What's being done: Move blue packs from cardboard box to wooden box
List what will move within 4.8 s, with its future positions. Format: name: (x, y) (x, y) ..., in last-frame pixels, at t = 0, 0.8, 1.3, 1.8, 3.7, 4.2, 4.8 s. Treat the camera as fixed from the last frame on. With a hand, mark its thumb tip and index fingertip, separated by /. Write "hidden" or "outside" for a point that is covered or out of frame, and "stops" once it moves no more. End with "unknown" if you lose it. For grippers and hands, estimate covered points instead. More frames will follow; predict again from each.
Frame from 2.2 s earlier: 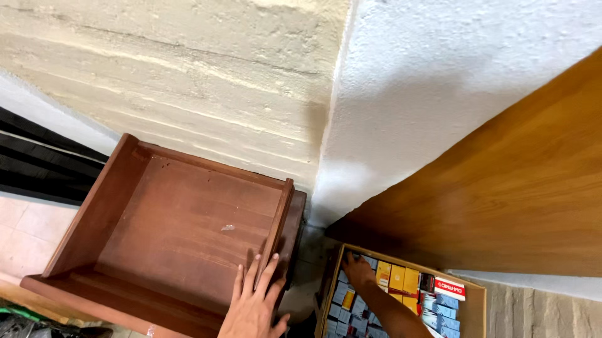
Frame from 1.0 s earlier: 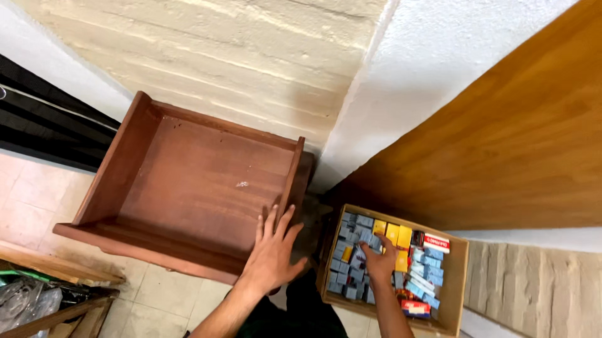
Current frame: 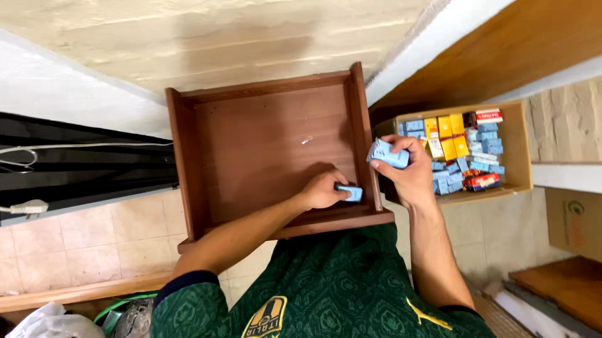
small light blue pack: (388, 154) (337, 174) (357, 186) (354, 188) hidden (348, 186) (348, 186)
small light blue pack: hidden hidden hidden hidden hidden (436, 154) (375, 130)
left hand: (349, 192)/(345, 179) (333, 188)/(333, 162) (348, 192)/(355, 178) (348, 195)/(354, 178) unknown
right hand: (369, 162)/(391, 155) (339, 175)/(339, 164) (382, 162)/(386, 161) (453, 174)/(456, 174) (397, 132)/(418, 132) (429, 154)/(449, 147) (394, 143)/(371, 126)

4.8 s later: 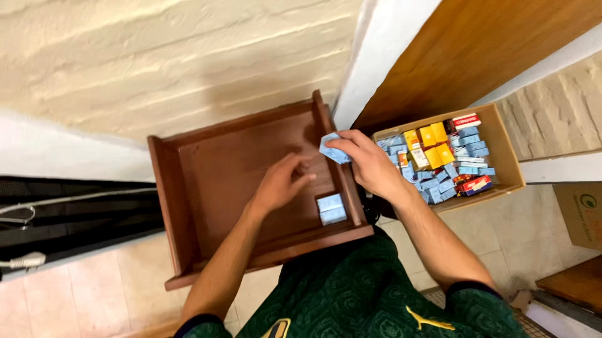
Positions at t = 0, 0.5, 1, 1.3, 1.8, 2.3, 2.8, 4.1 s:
small light blue pack: (335, 147) (312, 175) (323, 193) stops
small light blue pack: hidden hidden hidden hidden hidden (408, 173) (406, 176) (299, 169)
left hand: (314, 183)/(313, 163) (301, 193)/(299, 179) (310, 205)/(313, 195) (317, 207)/(318, 202) (316, 210)/(312, 207) (312, 214)/(307, 207) (304, 219)/(302, 210) (294, 179)/(288, 174)
right hand: (355, 157)/(329, 144) (326, 182)/(308, 183) (328, 185)/(327, 190) (333, 190)/(326, 177) (433, 187)/(434, 183) (400, 180)/(411, 170) (406, 183)/(413, 173) (307, 176)/(293, 159)

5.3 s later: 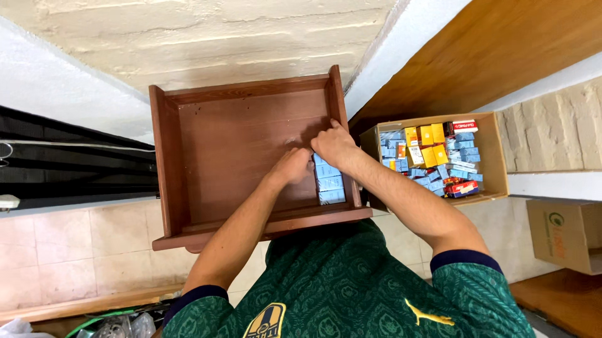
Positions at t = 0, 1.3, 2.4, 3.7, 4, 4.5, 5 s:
small light blue pack: hidden hidden (416, 140) (339, 136) (336, 134) (323, 147) (330, 145)
left hand: (310, 173)/(309, 166) (312, 168)/(311, 158) (405, 186)/(409, 186) (341, 140)/(335, 125) (326, 131)/(315, 134) (321, 148)/(313, 139) (318, 152)/(316, 149)
right hand: (327, 147)/(325, 152) (422, 190)/(424, 185) (420, 138)/(422, 137) (346, 132)/(346, 123) (336, 146)/(335, 124) (329, 148)/(320, 135) (332, 144)/(334, 136)

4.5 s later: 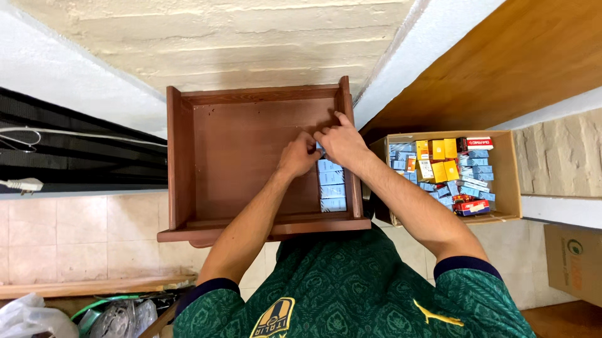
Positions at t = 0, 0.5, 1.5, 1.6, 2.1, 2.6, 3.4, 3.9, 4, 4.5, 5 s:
pair of light blue packs: hidden hidden hidden hidden hidden hidden (421, 129) (326, 133) (316, 132) (288, 147) (297, 158)
left hand: (319, 151)/(313, 142) (316, 156)/(315, 152) (332, 158)/(324, 151) (333, 161)/(325, 151) (336, 161)/(324, 152) (338, 166)/(331, 159) (335, 186)/(330, 165) (287, 144)/(289, 124) (289, 139)/(290, 125) (286, 139)/(285, 128) (287, 163)/(283, 149)
right hand: (328, 152)/(320, 138) (329, 148)/(332, 141) (397, 185)/(399, 169) (394, 188)/(393, 167) (388, 184)/(386, 168) (393, 184)/(390, 165) (421, 147)/(447, 107) (319, 153)/(344, 108) (309, 154)/(326, 107) (288, 167)/(285, 130) (302, 179)/(300, 149)

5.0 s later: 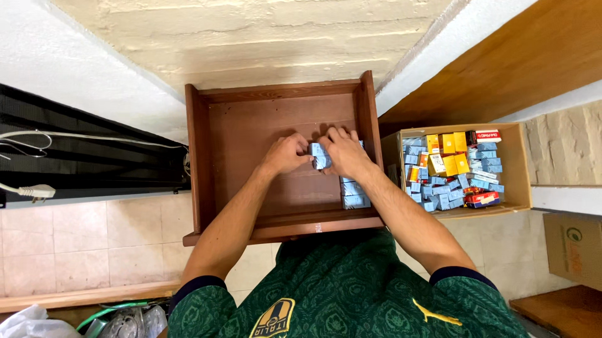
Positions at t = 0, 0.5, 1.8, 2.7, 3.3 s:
pair of light blue packs: (321, 156) (324, 157) (328, 194) (332, 194) (333, 194)
left hand: (312, 161)/(306, 147) (312, 169)/(312, 147) (322, 210)/(329, 172) (335, 191)/(317, 178) (337, 195)/(328, 183)
right hand: (325, 176)/(322, 146) (337, 174)/(328, 145) (335, 193)/(335, 174) (399, 170)/(406, 162) (452, 183)/(457, 181)

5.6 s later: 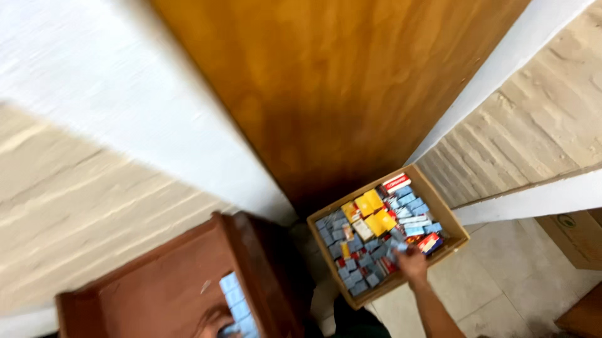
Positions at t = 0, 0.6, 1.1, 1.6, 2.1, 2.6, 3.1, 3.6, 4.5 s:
small light blue pack: (399, 249) (203, 288) (203, 325) (212, 325) (222, 325) (222, 325) (222, 325) (222, 325) hidden
right hand: (388, 251)/(403, 248) (216, 296)/(224, 254) (213, 329)/(197, 314) (218, 328)/(209, 316) (370, 282)/(372, 281) (431, 246)/(434, 242) (393, 262)/(393, 257) (342, 242)/(335, 237) (339, 237)/(331, 227)

